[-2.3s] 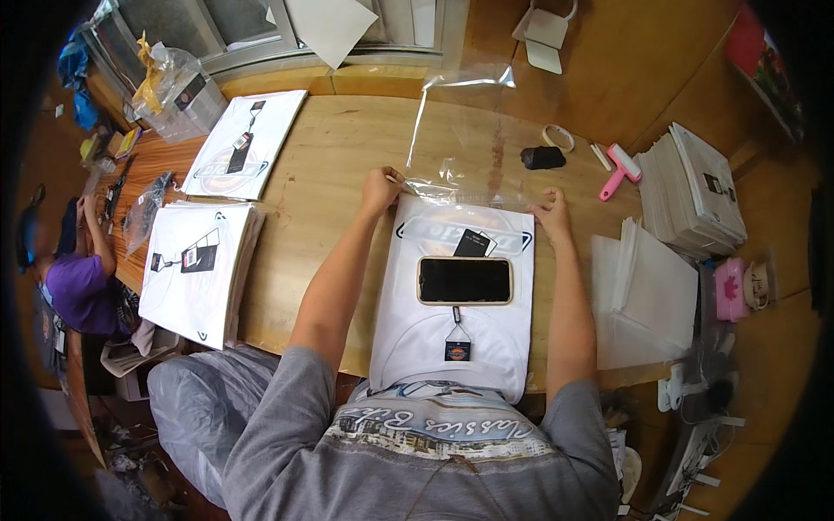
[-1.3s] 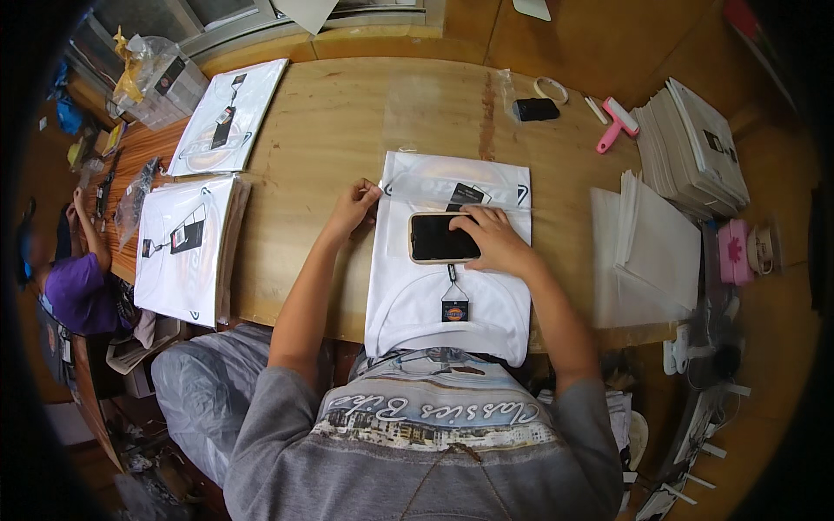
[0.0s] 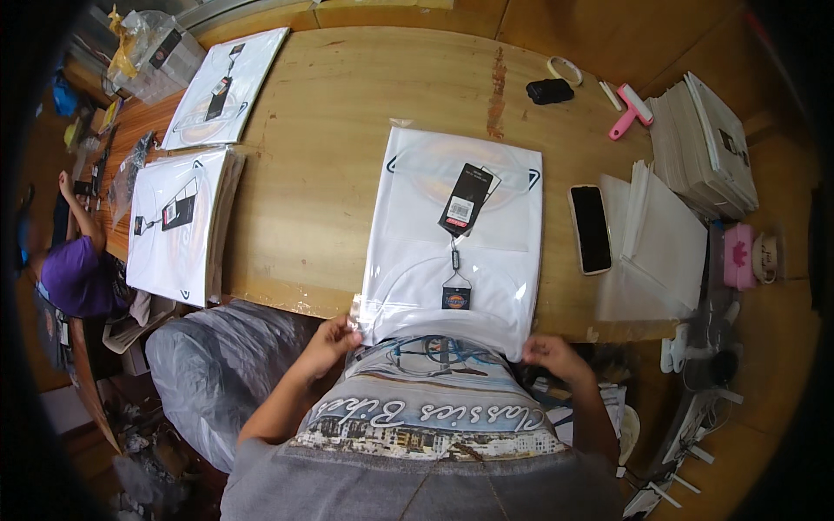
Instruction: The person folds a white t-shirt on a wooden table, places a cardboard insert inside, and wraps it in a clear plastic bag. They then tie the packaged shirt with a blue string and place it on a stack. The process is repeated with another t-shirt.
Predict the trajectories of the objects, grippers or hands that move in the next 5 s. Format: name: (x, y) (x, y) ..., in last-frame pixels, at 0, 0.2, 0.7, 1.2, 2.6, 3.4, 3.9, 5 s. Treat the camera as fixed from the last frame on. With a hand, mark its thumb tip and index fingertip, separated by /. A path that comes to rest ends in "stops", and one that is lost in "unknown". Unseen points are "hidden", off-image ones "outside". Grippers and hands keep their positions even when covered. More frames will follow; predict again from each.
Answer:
folded white t-shirt with tags: (453, 237) (434, 228) (380, 229) (374, 237) (439, 25) (424, 157) (424, 157) (427, 167)
clear plastic bag: (453, 234) (434, 228) (384, 230) (375, 238) (437, 23) (422, 164) (423, 166) (427, 177)
left hand: (365, 332)/(361, 332) (360, 349)/(358, 346) (420, 225)/(423, 199) (407, 225)/(405, 191) outside (340, 239)/(334, 219) (350, 258)/(338, 227) (345, 286)/(349, 275)
right hand: (525, 357)/(522, 356) (521, 328)/(522, 328) (504, 261)/(501, 249) (464, 215)/(433, 216) (576, 5)/outside (362, 271)/(362, 259) (365, 288)/(371, 281) (518, 279)/(512, 273)

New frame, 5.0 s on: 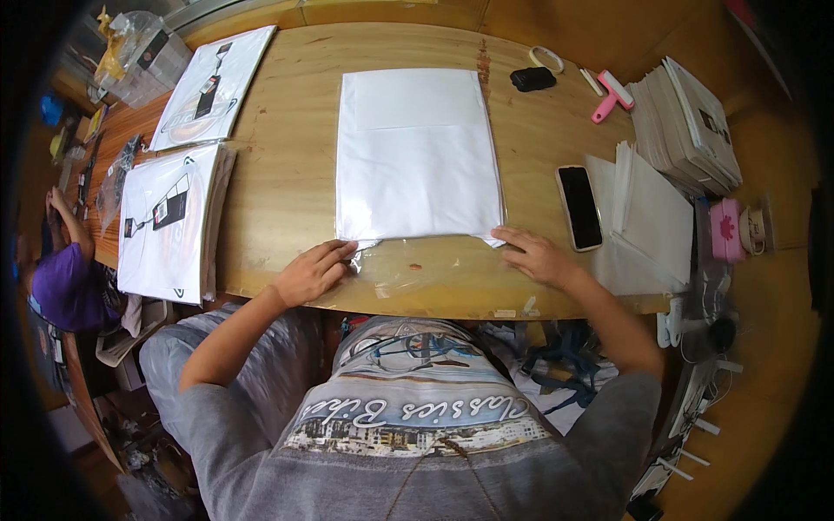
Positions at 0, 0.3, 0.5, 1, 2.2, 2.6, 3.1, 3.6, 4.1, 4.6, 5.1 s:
folded white t-shirt with tags: (417, 154) (416, 158) (415, 157) (412, 153) (405, 157) (404, 186) (411, 189) (294, 205) (289, 177) (289, 177) (316, 150)
clear plastic bag: (418, 163) (415, 157) (414, 156) (411, 152) (398, 155) (400, 184) (409, 189) (288, 206) (289, 177) (289, 177) (316, 150)
stack of bagged white t-shirts: (172, 221) (172, 221) (172, 221) (172, 221) (172, 221) (172, 221) (172, 221) (183, 219) (178, 243) (177, 241) (336, 194)
left hand: (341, 275)/(345, 264) (332, 231)/(333, 238) (334, 215)/(331, 225) (342, 234)/(332, 219) (322, 78)/(313, 82) (399, 127)/(384, 99) (300, 160)/(280, 134) (174, 272)/(176, 280) (171, 306)/(181, 299) (160, 309)/(158, 300) (279, 219)/(262, 200)
right hand: (513, 258)/(506, 253) (517, 216)/(511, 219) (509, 198)/(512, 200) (496, 204)/(494, 194) (502, 85)/(509, 69) (419, 117)/(435, 91) (478, 149)/(489, 122) (287, 128)/(283, 112) (205, 199)/(216, 173) (234, 229)/(226, 195) (413, 217)/(434, 195)

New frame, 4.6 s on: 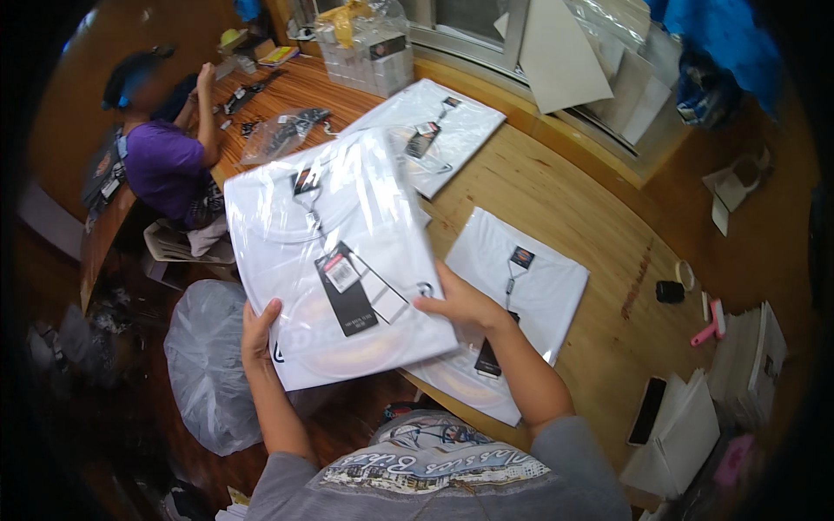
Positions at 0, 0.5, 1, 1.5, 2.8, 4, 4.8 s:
folded white t-shirt with tags: (511, 300) (541, 297) (571, 294) (600, 291) hidden hidden hidden
clear plastic bag: (511, 300) (541, 297) (571, 294) (600, 291) hidden hidden hidden
stack of bagged white t-shirts: (339, 260) (492, 312) (548, 295) (564, 334) (539, 365) stops
left hand: (278, 300)/(273, 284) (439, 305)/(426, 273) (488, 300)/(474, 257) (481, 329)/(490, 303) (450, 270)/(454, 254) outside outside
right hand: (415, 302)/(415, 261) (539, 365)/(558, 352) (588, 353)/(615, 323) (606, 380)/(631, 357) (593, 431)/(602, 413) unknown

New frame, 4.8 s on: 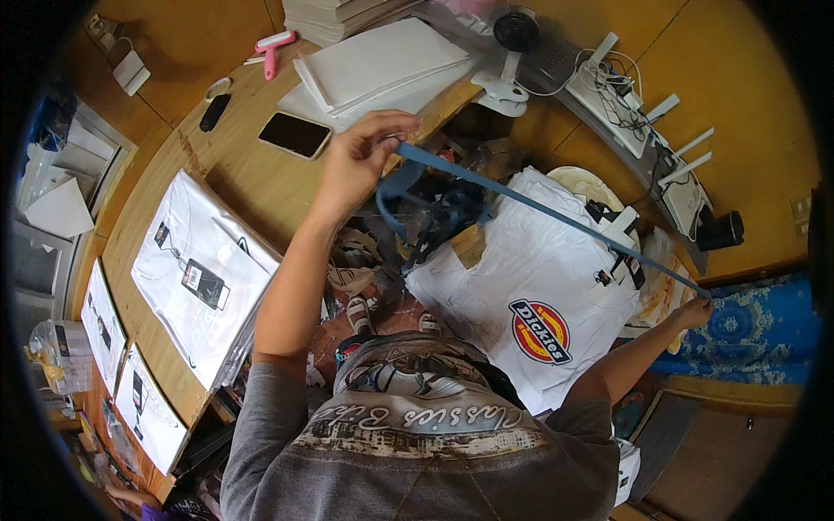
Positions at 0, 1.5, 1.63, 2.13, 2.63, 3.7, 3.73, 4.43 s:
blue fabric string: (547, 211) (376, 291) (373, 308) hidden hidden (496, 278) (495, 278) (398, 297)
small white-handled snips: (254, 60) (254, 60) (254, 60) (254, 60) (244, 78) (513, 299) (513, 298) (329, 143)
left hand: (397, 146)/(413, 123) (369, 315)/(374, 304) (371, 321)/(376, 307) (356, 304)/(355, 287) (356, 309)/(356, 295) (494, 295)/(513, 267) (493, 296)/(510, 267) (388, 310)/(390, 300)
right hand: (709, 298)/(707, 297) (287, 192)/(277, 191) (262, 164)/(254, 164) (264, 79)/(264, 67) (255, 80)/(256, 75) (511, 290)/(498, 299) (512, 289)/(499, 298) (324, 170)/(325, 154)

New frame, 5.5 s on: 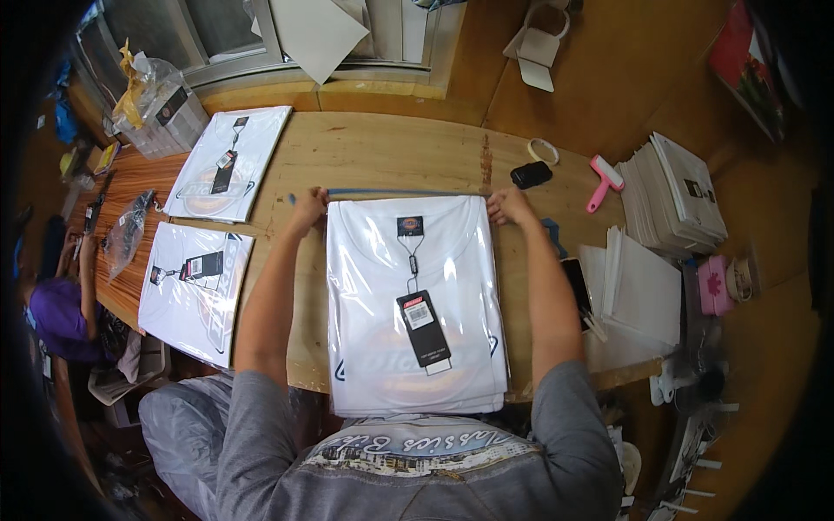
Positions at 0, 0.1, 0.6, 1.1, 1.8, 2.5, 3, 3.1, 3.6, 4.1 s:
stack of bagged white t-shirts: (414, 302) (414, 302) (414, 302) (414, 302) (425, 330) (470, 348) stops
blue fabric string: (407, 191) (392, 200) (521, 249) (527, 304) (325, 294) (299, 272) (355, 286) (365, 302) (383, 308) (381, 309)
left hand: (324, 187)/(328, 199) (335, 194)/(340, 200) (314, 313)/(313, 321) (292, 284)/(296, 253) (349, 311)/(327, 288) (254, 219)/(266, 226) (419, 238)/(424, 201) (505, 286)/(513, 275) (497, 341)/(483, 343) (484, 335)/(493, 334)
right hand: (496, 198)/(490, 203) (489, 206)/(482, 208) (506, 288)/(499, 294) (546, 293)/(545, 305) (476, 325)/(494, 290) (515, 314)/(515, 326) (485, 315)/(484, 317) (480, 323)/(478, 324) (511, 322)/(499, 309) (492, 388)/(487, 384)

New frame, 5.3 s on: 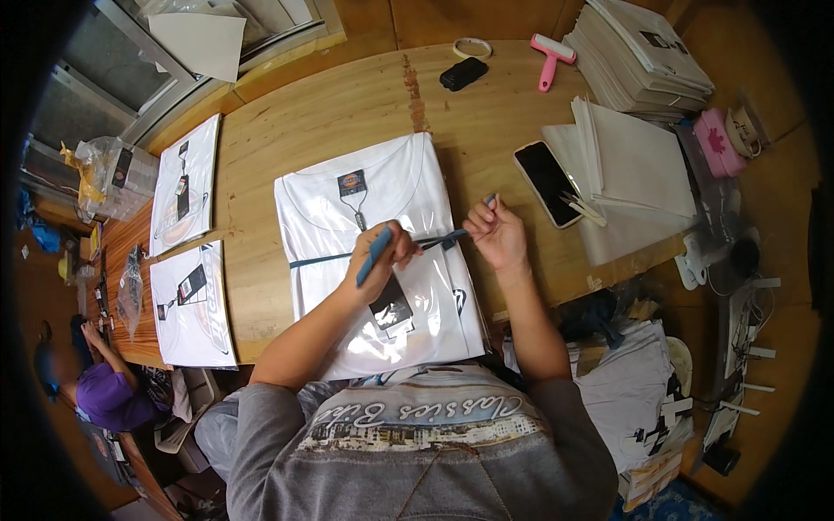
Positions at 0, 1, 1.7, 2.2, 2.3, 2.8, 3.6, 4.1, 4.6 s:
blue fabric string: (336, 258) (389, 250) (347, 249) (340, 257) (339, 257) (342, 257) (380, 250) (347, 255) (337, 256)
left hand: (383, 223)/(388, 250) (350, 240)/(351, 266) (447, 237)/(444, 232) (439, 232)/(434, 238) (434, 232)/(431, 238) (440, 229)/(437, 227) (435, 229)/(434, 234) (439, 262)/(445, 259) (427, 263)/(427, 260)
right hand: (501, 193)/(495, 203) (451, 238)/(465, 241) (446, 243)/(453, 245) (484, 180)/(476, 188) (489, 180)/(481, 189) (425, 197)/(425, 204) (452, 247)/(453, 240) (452, 235)/(439, 230) (450, 235)/(443, 232)

